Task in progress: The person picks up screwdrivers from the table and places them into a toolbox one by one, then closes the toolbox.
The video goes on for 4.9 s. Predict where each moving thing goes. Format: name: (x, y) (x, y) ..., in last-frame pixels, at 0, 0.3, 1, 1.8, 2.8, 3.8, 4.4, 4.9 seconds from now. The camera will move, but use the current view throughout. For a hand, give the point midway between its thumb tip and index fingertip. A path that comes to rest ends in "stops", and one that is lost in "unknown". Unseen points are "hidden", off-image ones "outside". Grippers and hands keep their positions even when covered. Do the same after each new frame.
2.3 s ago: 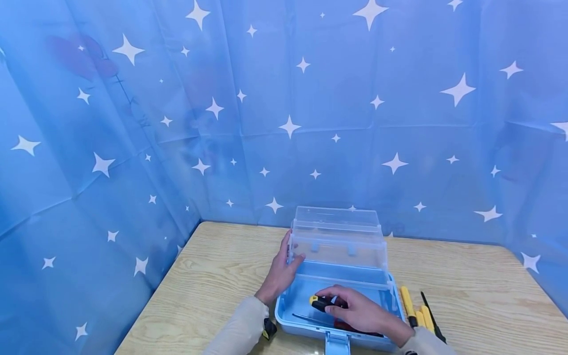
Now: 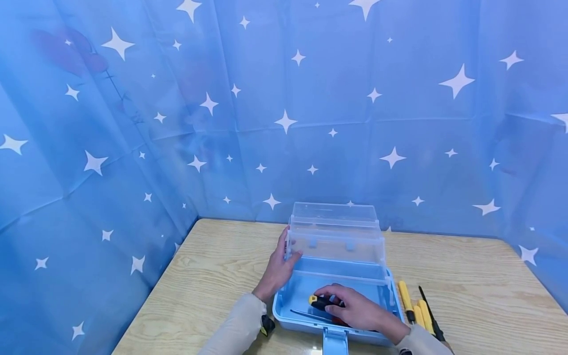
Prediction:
right hand: (325, 302) (327, 302) (329, 301) (343, 301) (392, 290) (443, 294) (447, 313) (445, 324)

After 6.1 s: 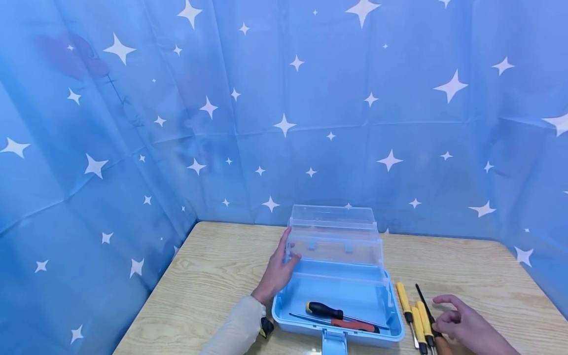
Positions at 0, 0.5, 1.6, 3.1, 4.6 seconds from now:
wooden handled screwdriver with black shaft: (432, 321) (435, 319) (440, 313) (443, 292) (430, 278)
right hand: (443, 314) (441, 313) (444, 311) (450, 285) (432, 269)

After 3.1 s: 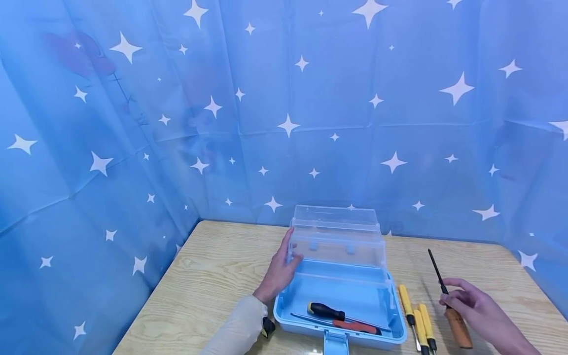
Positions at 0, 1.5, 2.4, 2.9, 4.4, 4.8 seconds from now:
wooden handled screwdriver with black shaft: (446, 295) (434, 280) (417, 273) (405, 273) (365, 282) (358, 286)
right hand: (453, 288) (435, 272) (419, 265) (408, 265) (368, 278) (361, 284)

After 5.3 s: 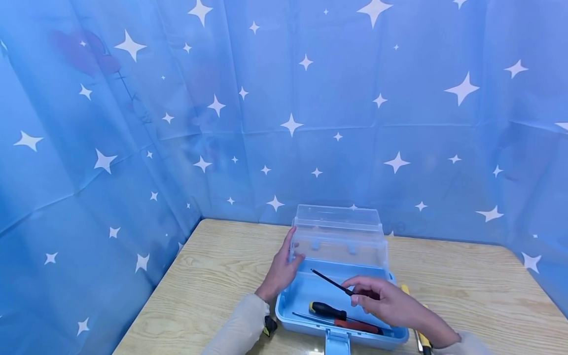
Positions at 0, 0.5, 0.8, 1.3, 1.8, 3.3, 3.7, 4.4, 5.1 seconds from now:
wooden handled screwdriver with black shaft: (352, 294) (349, 300) (345, 304) (343, 307) (342, 308) (340, 315) stops
right hand: (355, 293) (351, 299) (348, 303) (345, 306) (343, 307) (344, 310) (345, 311) (345, 310) (358, 307)

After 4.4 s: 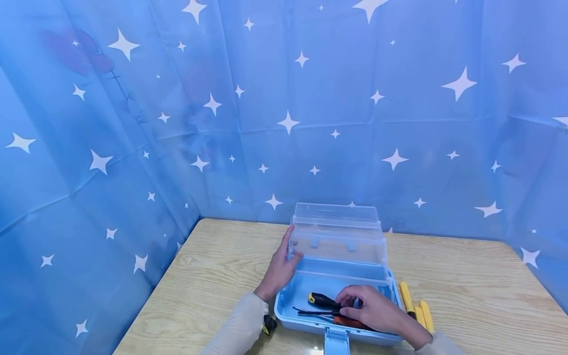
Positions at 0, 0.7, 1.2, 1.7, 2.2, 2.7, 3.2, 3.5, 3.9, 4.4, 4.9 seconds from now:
right hand: (344, 308) (356, 305) (374, 296) (397, 291) (414, 290) (427, 292) (435, 300) (436, 304) stops

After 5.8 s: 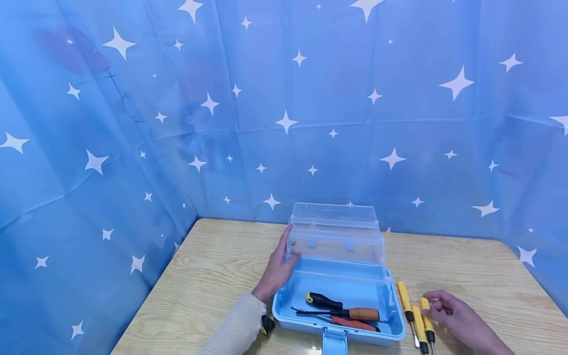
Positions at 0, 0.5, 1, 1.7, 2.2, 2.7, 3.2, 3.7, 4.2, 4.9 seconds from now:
yellow handled screwdriver: (428, 321) (430, 322) (432, 319) (434, 315) (435, 313) (438, 311) (442, 306) (439, 302) (434, 298) (429, 282)
right hand: (431, 304) (431, 303) (435, 299) (441, 295) (442, 292) (442, 291) (442, 286) (438, 283) (428, 280) (423, 267)

